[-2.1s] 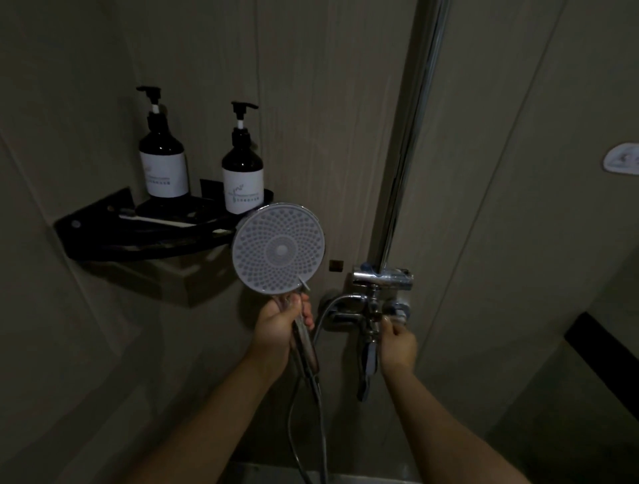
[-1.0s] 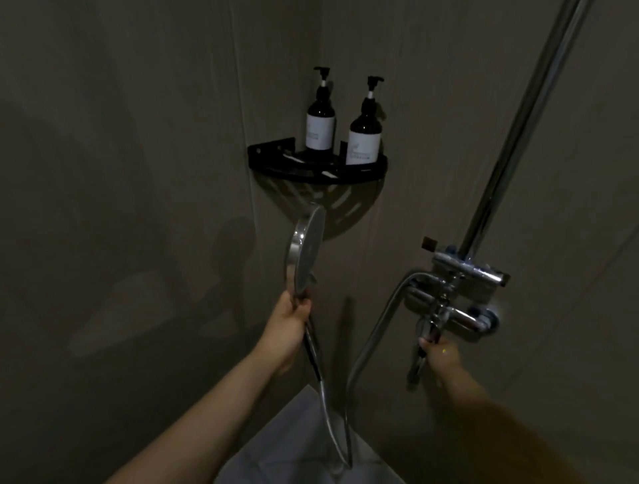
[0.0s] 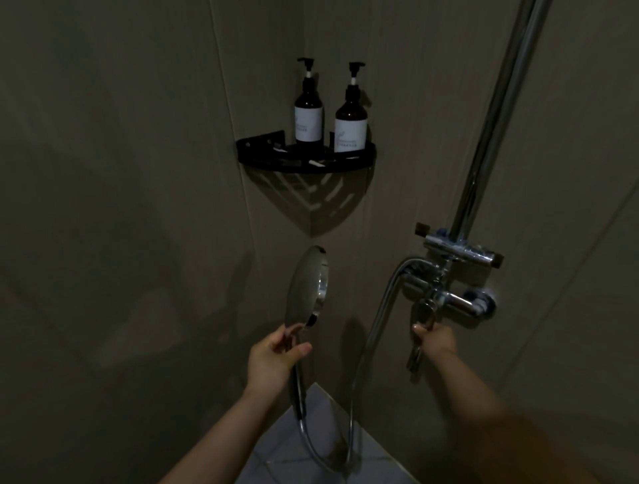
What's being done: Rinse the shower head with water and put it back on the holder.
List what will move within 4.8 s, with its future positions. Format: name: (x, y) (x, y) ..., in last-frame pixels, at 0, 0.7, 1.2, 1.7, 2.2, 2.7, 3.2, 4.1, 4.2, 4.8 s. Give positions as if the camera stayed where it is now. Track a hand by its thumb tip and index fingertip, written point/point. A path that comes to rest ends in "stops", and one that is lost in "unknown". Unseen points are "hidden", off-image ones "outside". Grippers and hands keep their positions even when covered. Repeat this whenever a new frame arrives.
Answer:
round chrome handheld shower head: (308, 289) (299, 292) (297, 294) (294, 294) (295, 294) (292, 277) (302, 272) (302, 274) (302, 274) (295, 268)
left hand: (305, 349)/(290, 326) (300, 353)/(281, 330) (299, 352)/(285, 331) (295, 352)/(277, 333) (294, 350)/(278, 333) (290, 331)/(275, 314) (300, 326)/(284, 309) (302, 325)/(295, 308) (302, 326)/(294, 311) (296, 318)/(280, 304)
right hand: (415, 328)/(417, 331) (416, 330)/(419, 337) (416, 329)/(414, 333) (418, 329)/(417, 335) (418, 334)/(421, 341) (412, 293)/(429, 316) (434, 273)/(427, 285) (432, 284)/(433, 282) (443, 284)/(430, 285) (416, 327)/(415, 333)

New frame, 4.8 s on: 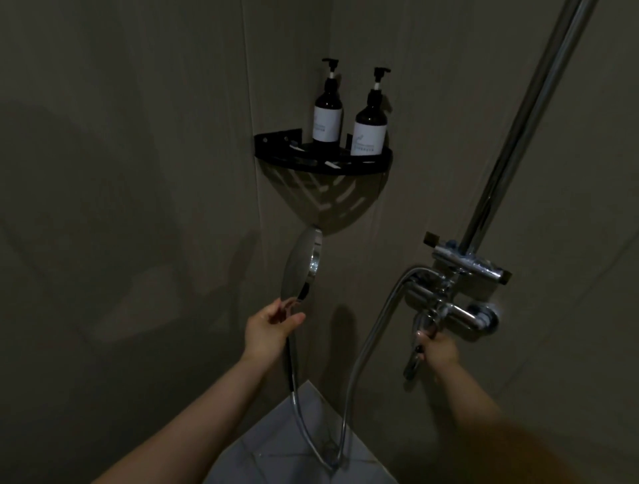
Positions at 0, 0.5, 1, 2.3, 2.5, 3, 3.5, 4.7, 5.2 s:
round chrome handheld shower head: (303, 267) (292, 268) (289, 270) (284, 280) (281, 279) (279, 280) (282, 274) (427, 164) (454, 185)
left hand: (300, 317)/(285, 302) (289, 318)/(276, 303) (287, 319)/(269, 302) (283, 327)/(273, 313) (280, 325)/(265, 311) (277, 329)/(269, 315) (277, 322)/(269, 308) (366, 223)/(347, 189) (417, 187)/(410, 174)
right hand: (417, 336)/(415, 342) (417, 336)/(416, 336) (416, 334)/(416, 335) (416, 335)/(416, 335) (416, 336)/(415, 334) (418, 347)/(415, 343) (407, 354)/(406, 375) (436, 161)/(449, 136) (476, 182)/(495, 157)

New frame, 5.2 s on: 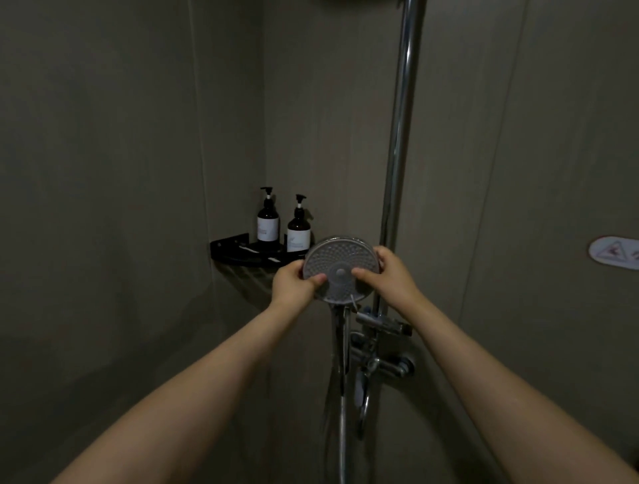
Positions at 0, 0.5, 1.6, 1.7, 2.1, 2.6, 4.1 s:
round chrome handheld shower head: (341, 272) (341, 272) (407, 264) (416, 256) (422, 250) (424, 238) (421, 254)
left hand: (320, 276)/(317, 268) (323, 278)/(319, 272) (380, 293)/(377, 284) (387, 301)/(385, 293) (395, 312)/(395, 304) (410, 298)/(413, 287) (399, 314)/(402, 307)
right hand: (352, 271)/(359, 255) (338, 306)/(354, 284) (417, 267)/(424, 252) (425, 258)/(433, 245) (430, 255)/(438, 240) (427, 237)/(435, 222) (425, 258)/(437, 251)

